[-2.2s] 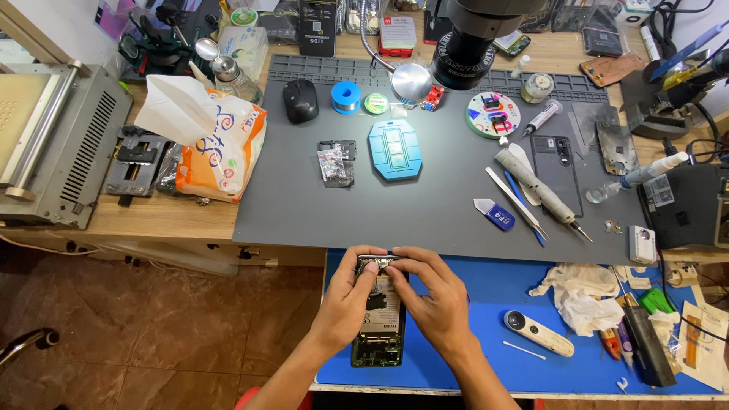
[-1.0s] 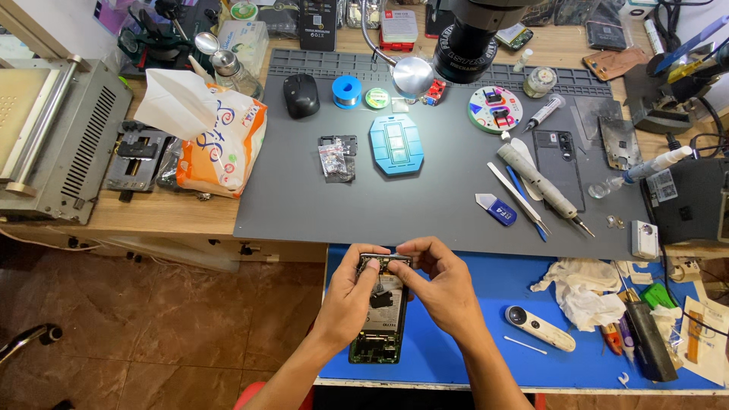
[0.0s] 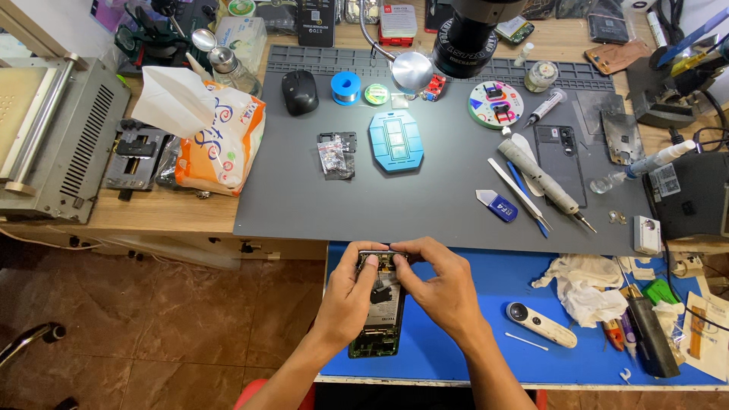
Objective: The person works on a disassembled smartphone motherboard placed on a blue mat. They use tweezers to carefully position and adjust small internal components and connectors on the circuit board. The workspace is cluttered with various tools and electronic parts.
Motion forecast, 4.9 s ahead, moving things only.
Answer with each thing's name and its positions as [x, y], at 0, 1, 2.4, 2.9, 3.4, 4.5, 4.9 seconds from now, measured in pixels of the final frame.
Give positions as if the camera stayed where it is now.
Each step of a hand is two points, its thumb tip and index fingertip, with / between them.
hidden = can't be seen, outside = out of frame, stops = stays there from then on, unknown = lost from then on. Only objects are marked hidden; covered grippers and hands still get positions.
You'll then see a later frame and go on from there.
left hand: [372, 257]/[388, 255] [371, 260]/[389, 256] [376, 267]/[383, 257] [375, 267]/[383, 256] [379, 270]/[387, 256] [365, 255]/[373, 247] [368, 257]/[376, 247]
right hand: [399, 259]/[391, 249] [398, 255]/[395, 249] [394, 264]/[385, 248] [390, 266]/[383, 246] [388, 265]/[378, 245] [485, 220]/[479, 211] [530, 204]/[536, 198]

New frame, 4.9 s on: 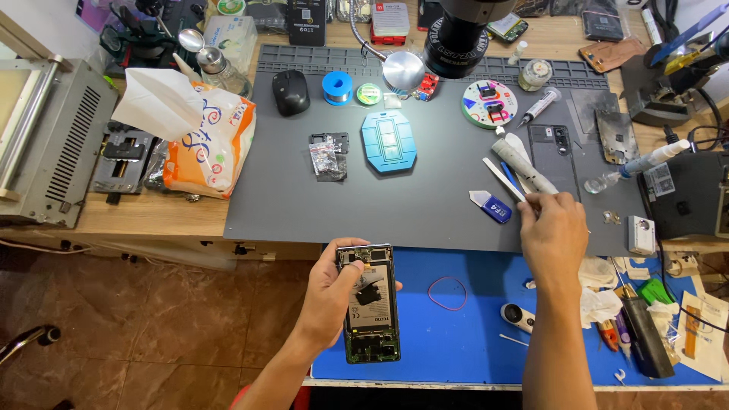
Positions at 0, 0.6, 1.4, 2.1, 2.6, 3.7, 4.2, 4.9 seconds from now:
opened smartphone with exposed battery and motherboard: [369, 303] [372, 306] [372, 309] [371, 310] [372, 310] [370, 307] [381, 263] [412, 228]
silver metal tweezers: [513, 191] [483, 259] [439, 288] [443, 281] [436, 295] [437, 288] [493, 224] [457, 176]
left hand: [359, 260]/[367, 249] [368, 270]/[373, 252] [368, 267]/[373, 253] [369, 270]/[376, 255] [368, 268]/[374, 255] [367, 266]/[374, 256] [385, 234]/[396, 211] [401, 189]/[412, 178]
right hand: [524, 204]/[529, 198] [457, 263]/[455, 255] [405, 284]/[408, 272] [412, 283]/[413, 269] [402, 290]/[405, 277] [402, 288]/[403, 273] [459, 210]/[453, 200] [422, 188]/[418, 166]

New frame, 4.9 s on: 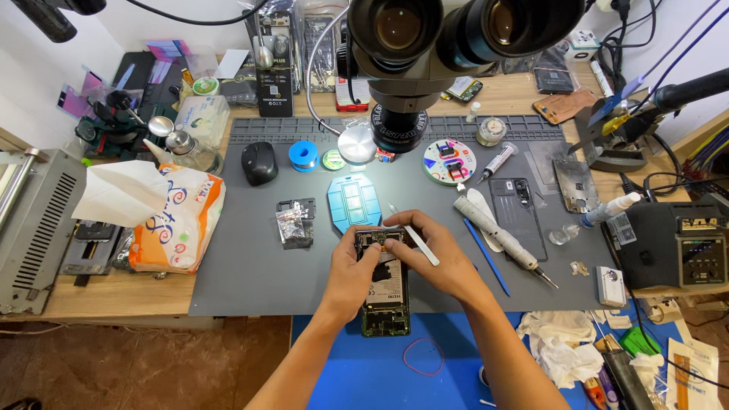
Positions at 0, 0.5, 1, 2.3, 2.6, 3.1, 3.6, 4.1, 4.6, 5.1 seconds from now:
left hand: [373, 244]/[383, 234] [382, 246]/[396, 233] [391, 249]/[400, 234] [387, 248]/[397, 235] [389, 250]/[399, 237] [389, 249]/[400, 236] [390, 250]/[400, 238] [388, 250]/[401, 233] [385, 244]/[395, 239] [381, 242]/[387, 244]

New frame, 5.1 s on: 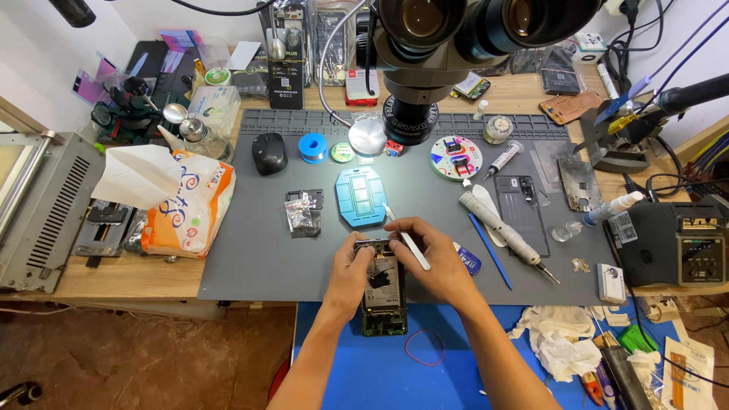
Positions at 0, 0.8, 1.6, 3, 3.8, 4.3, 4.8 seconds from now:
silver metal tweezers: [407, 238] [404, 239] [399, 240] [409, 237] [438, 225] [433, 220] [433, 220]
left hand: [372, 247]/[379, 249] [374, 250]/[376, 256] [373, 251]/[385, 250] [364, 250]/[385, 233] [382, 255]/[391, 234] [378, 246]/[390, 232] [377, 247]/[386, 228]
right hand: [391, 244]/[386, 227] [391, 246]/[386, 228] [392, 248]/[385, 238] [397, 239]/[393, 231] [449, 233]/[431, 228] [381, 242]/[379, 238] [374, 243]/[384, 254]

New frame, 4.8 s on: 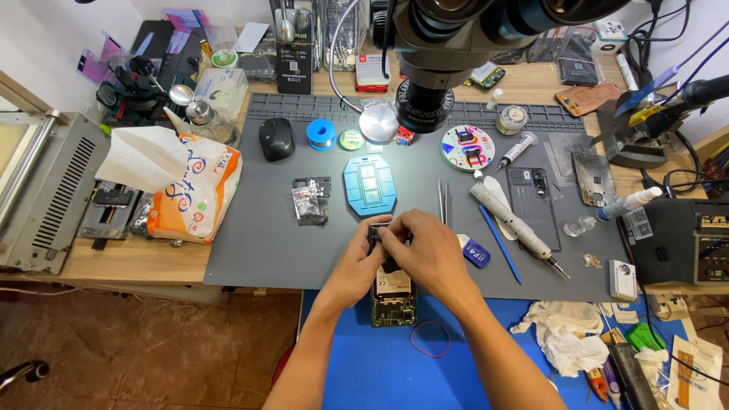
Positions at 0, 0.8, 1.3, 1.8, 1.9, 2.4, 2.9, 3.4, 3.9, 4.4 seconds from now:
right hand: [382, 233]/[392, 243] [385, 231]/[393, 244] [384, 231]/[392, 240] [384, 235]/[387, 241] [383, 235]/[388, 241] [385, 233]/[387, 237] [384, 236]/[391, 235] [392, 230]/[385, 228] [389, 234]/[387, 236] [389, 241]/[391, 238]

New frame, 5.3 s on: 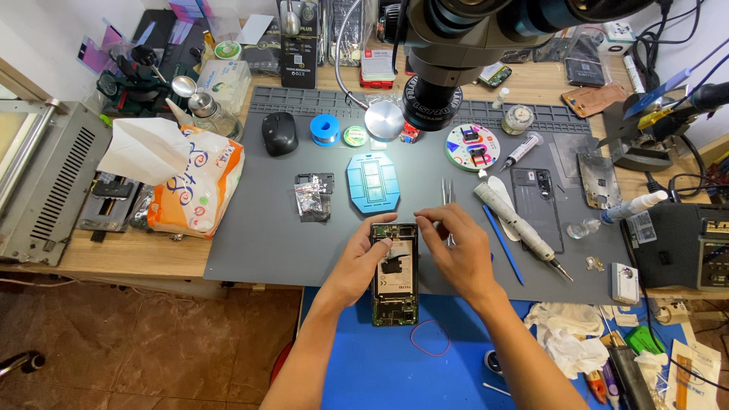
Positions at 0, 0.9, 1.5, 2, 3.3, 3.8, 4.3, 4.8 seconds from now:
opened smartphone with exposed battery and motherboard: [394, 273] [395, 273] [394, 271] [388, 264] [387, 243] stops
left hand: [392, 247]/[402, 217] [389, 243]/[406, 226] [390, 237]/[405, 231] [371, 229]/[381, 208] [347, 242]/[348, 224] [348, 250]/[348, 225] stops
right hand: [420, 220]/[417, 216] [405, 229]/[401, 219] [409, 232]/[406, 213] [398, 248]/[412, 213] [402, 270]/[389, 219] [402, 270]/[390, 219] [399, 269]/[389, 221] [372, 279]/[359, 257]

